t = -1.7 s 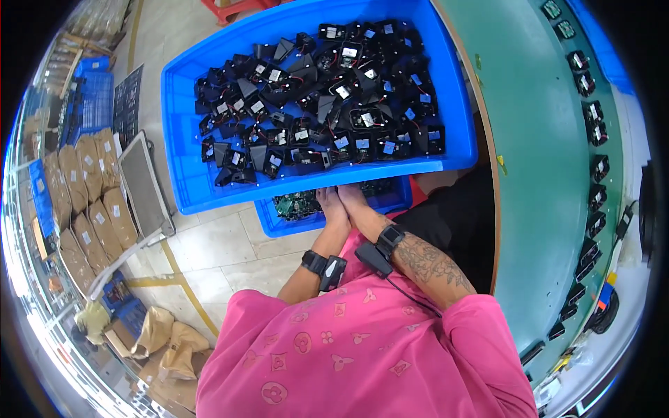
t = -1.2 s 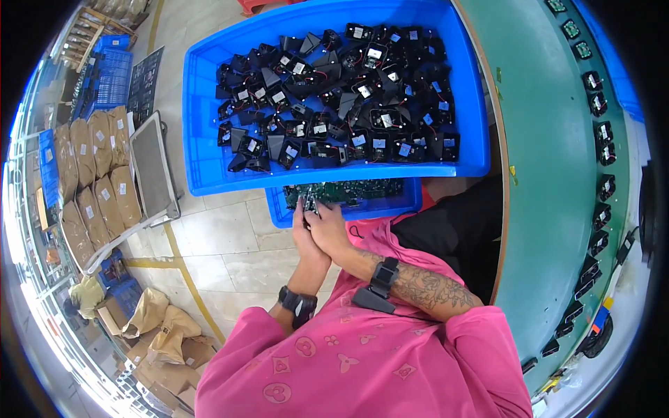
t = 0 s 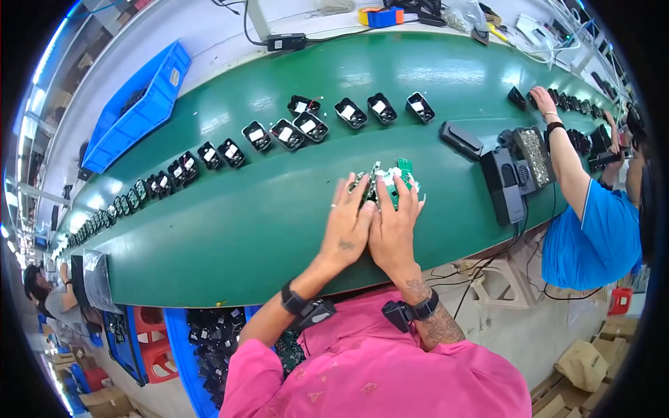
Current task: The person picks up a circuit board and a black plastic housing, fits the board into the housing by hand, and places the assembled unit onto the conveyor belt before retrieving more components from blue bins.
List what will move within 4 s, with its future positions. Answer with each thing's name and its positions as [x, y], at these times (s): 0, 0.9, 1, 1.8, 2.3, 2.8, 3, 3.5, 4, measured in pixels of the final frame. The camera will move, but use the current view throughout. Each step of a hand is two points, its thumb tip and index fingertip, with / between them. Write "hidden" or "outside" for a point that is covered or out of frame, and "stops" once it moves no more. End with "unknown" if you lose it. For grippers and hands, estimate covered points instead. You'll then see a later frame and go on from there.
bunch of green circuit boards: [387, 184] [363, 182] [361, 182] [368, 178] stops
black plastic housing: [153, 187] [146, 186] [139, 187] [210, 201] [235, 202] [239, 198] [224, 188] [243, 188] [210, 187]
green circuit board: hidden hidden hidden [344, 167] [297, 214] [300, 215] [299, 218] [301, 215] [292, 212]
left hand: [364, 205]/[360, 179] [146, 200]/[141, 178] [145, 203]/[133, 184] [274, 224]/[290, 226] [301, 223]/[312, 225] [303, 224]/[311, 220] [301, 225]/[294, 195] [308, 222]/[299, 196] [292, 221]/[273, 197]
right hand: [373, 209]/[382, 181] [361, 213]/[371, 176] [360, 206]/[369, 169] [351, 174]/[356, 166] [316, 216]/[310, 208] [321, 216]/[312, 209] [323, 216]/[314, 211] [313, 212]/[304, 201] [307, 214]/[306, 207]

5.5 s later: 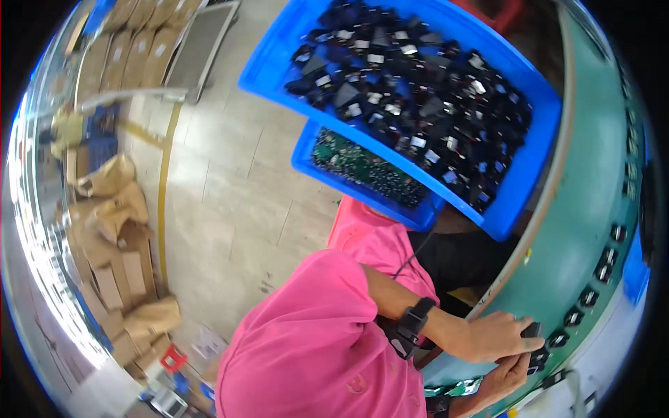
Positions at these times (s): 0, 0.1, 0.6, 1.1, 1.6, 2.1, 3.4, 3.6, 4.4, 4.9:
black plastic housing: [531, 332] [542, 319] [539, 325] [495, 362] [511, 375] [519, 382] [641, 244] stops
green circuit board: hidden hidden [534, 332] [477, 379] [505, 378] [521, 382] [641, 244] stops
black plastic housing: [619, 265] [619, 265] [619, 265] [619, 265] [619, 265] [619, 265] [620, 201] [617, 204] hidden hidden
black plastic housing: [575, 318] [575, 318] [575, 318] [575, 318] [575, 318] [575, 318] [575, 318] [575, 318] [575, 318] [550, 346]
black plastic housing: [561, 340] [561, 340] [561, 340] [561, 340] [561, 340] [561, 340] [561, 340] [561, 340] [561, 340] [541, 355]
black plastic housing: [543, 365] [543, 365] [543, 365] [543, 365] [543, 365] [543, 365] [543, 365] [543, 365] [548, 348] [525, 370]
left hand: [507, 350]/[538, 337] [518, 342]/[547, 326] [516, 334]/[545, 323] [471, 368]/[500, 371] [478, 349]/[499, 352] [501, 350]/[507, 346] [611, 191]/[627, 201] [608, 199]/[625, 201] [588, 276]/[599, 262] [555, 342]/[564, 335]
right hand: [522, 347]/[516, 346] [534, 338]/[533, 335] [535, 347]/[524, 350] [486, 390]/[467, 392] [483, 362]/[469, 370] [496, 355]/[509, 347] [512, 320]/[514, 320] [503, 350]/[507, 350] [546, 329]/[551, 340] [522, 358]/[529, 369]

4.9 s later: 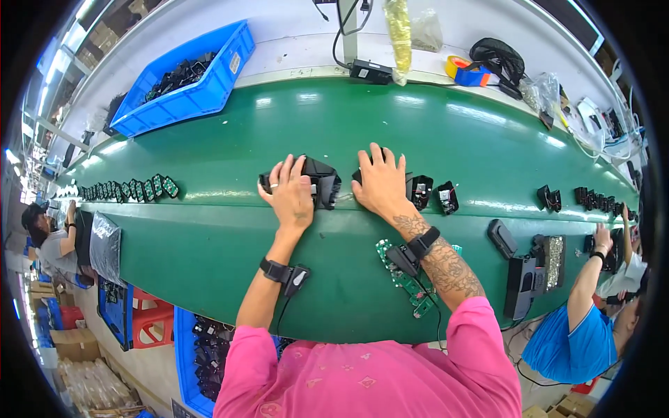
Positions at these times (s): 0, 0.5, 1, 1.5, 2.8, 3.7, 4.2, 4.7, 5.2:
black plastic housing: hidden hidden hidden [338, 173] [362, 129] [242, 265] [255, 252] [221, 223] [222, 264]
black plastic housing: [377, 188] [377, 188] [377, 188] [377, 188] [377, 188] [377, 188] [377, 188] [377, 188] [368, 175]
black plastic housing: [420, 191] [415, 202] [396, 207] stops
left hand: [307, 176]/[301, 158] [393, 164]/[379, 145] [248, 163]/[227, 152] [173, 190]/[162, 189] [378, 125]/[357, 122] [254, 265]/[230, 251] [268, 262]/[247, 235] [238, 232]/[221, 210] [235, 271]/[211, 249]
right hand: [359, 184]/[366, 156] [414, 178]/[431, 149] [462, 213]/[475, 188] [468, 241]/[482, 220] [382, 156]/[388, 136] [293, 267]/[296, 238] [294, 292]/[291, 249] [378, 205]/[386, 151] [368, 192]/[368, 152]

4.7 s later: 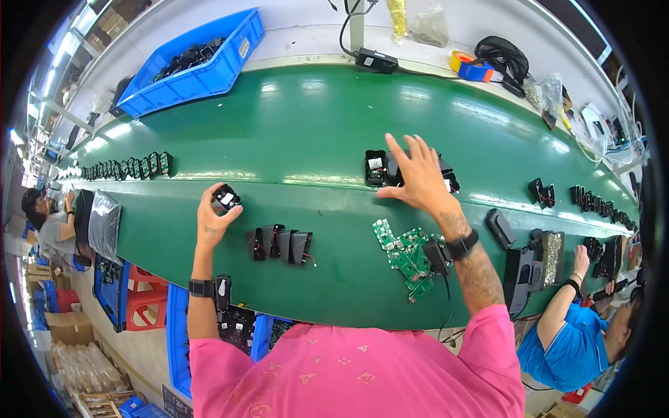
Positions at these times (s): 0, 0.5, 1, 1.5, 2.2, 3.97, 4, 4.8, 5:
black plastic housing: [225, 200] [223, 241] [244, 247] [223, 244] [228, 269] [250, 263] [254, 262] [316, 245] [327, 242]
black plastic housing: [375, 167] [370, 159] [305, 249] [294, 245] hidden hidden hidden hidden hidden
black plastic housing: [401, 184] [401, 184] [401, 184] [401, 184] [401, 184] [401, 184] [401, 184] [432, 163] [427, 161]
left hand: [241, 209]/[226, 186] [235, 248]/[213, 225] [251, 261]/[235, 228] [234, 255]/[215, 226] [242, 273]/[215, 248] [258, 281]/[242, 250] [261, 282]/[248, 251] [329, 270]/[325, 236] [333, 261]/[339, 241]
right hand: [382, 188]/[392, 135] [373, 175]/[375, 136] [308, 270]/[312, 229] [297, 270]/[310, 220] [313, 276]/[328, 238] [322, 257]/[330, 213] [342, 240]/[349, 199] [446, 165]/[427, 153] [444, 183]/[431, 164]

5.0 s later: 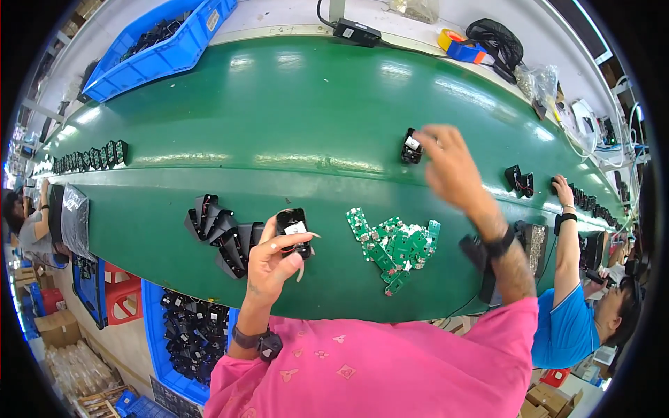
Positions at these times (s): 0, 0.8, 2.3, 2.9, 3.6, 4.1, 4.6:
black plastic housing: [294, 234] [336, 243] [353, 223] [359, 224] [362, 232] [356, 226] [371, 230]
green circuit board: hidden [370, 218] [354, 230] [363, 233] [360, 244] [364, 227] [390, 236]
left hand: [300, 258]/[306, 235] [337, 241]/[349, 231] [347, 235]/[342, 196] [350, 237]/[340, 194] [348, 246]/[353, 209] [351, 241]/[341, 200] [359, 247]/[355, 204]
right hand: [427, 169]/[413, 147] [383, 213]/[380, 205] [363, 237]/[362, 233] [367, 242]/[365, 239] [367, 250]/[370, 250] [375, 235]/[379, 237] [384, 241]/[387, 249]

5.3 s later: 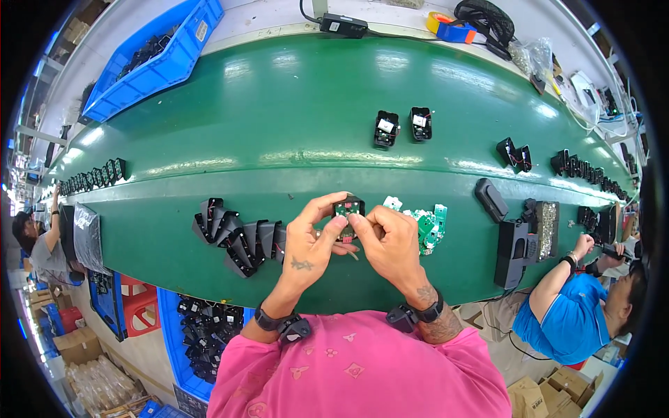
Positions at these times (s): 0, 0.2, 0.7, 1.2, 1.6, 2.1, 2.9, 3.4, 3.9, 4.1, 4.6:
black plastic housing: [348, 217] [348, 218] [337, 212] [334, 207] [256, 130] [239, 134] stops
black plastic housing: [386, 129] [386, 129] [386, 129] [386, 129] [386, 129] [383, 124] [366, 211] [323, 208] [319, 211] [329, 210] [334, 211]
green circuit board: [347, 216] [348, 216] [336, 209] [334, 205] [258, 129] [239, 132] stops
green circuit board: hidden hidden hidden hidden [391, 209] [394, 201] [357, 246] [342, 224] stops
left hand: [341, 222]/[343, 192] [339, 213]/[341, 193] [332, 210]/[328, 192] [327, 203]/[327, 188] [252, 122]/[254, 115] [371, 145]/[379, 106] [347, 228]/[350, 197] [336, 234]/[341, 223] [334, 236]/[324, 193] [337, 238]/[322, 187] [338, 233]/[333, 194]
right hand: [356, 219]/[365, 226] [353, 217]/[357, 196] [346, 211]/[341, 184] [338, 207]/[336, 181] [416, 197]/[424, 190] [391, 210]/[401, 192] [366, 241]/[360, 193] [360, 222]/[358, 209] [350, 225]/[351, 217] [350, 226]/[354, 215] [344, 230]/[340, 228]

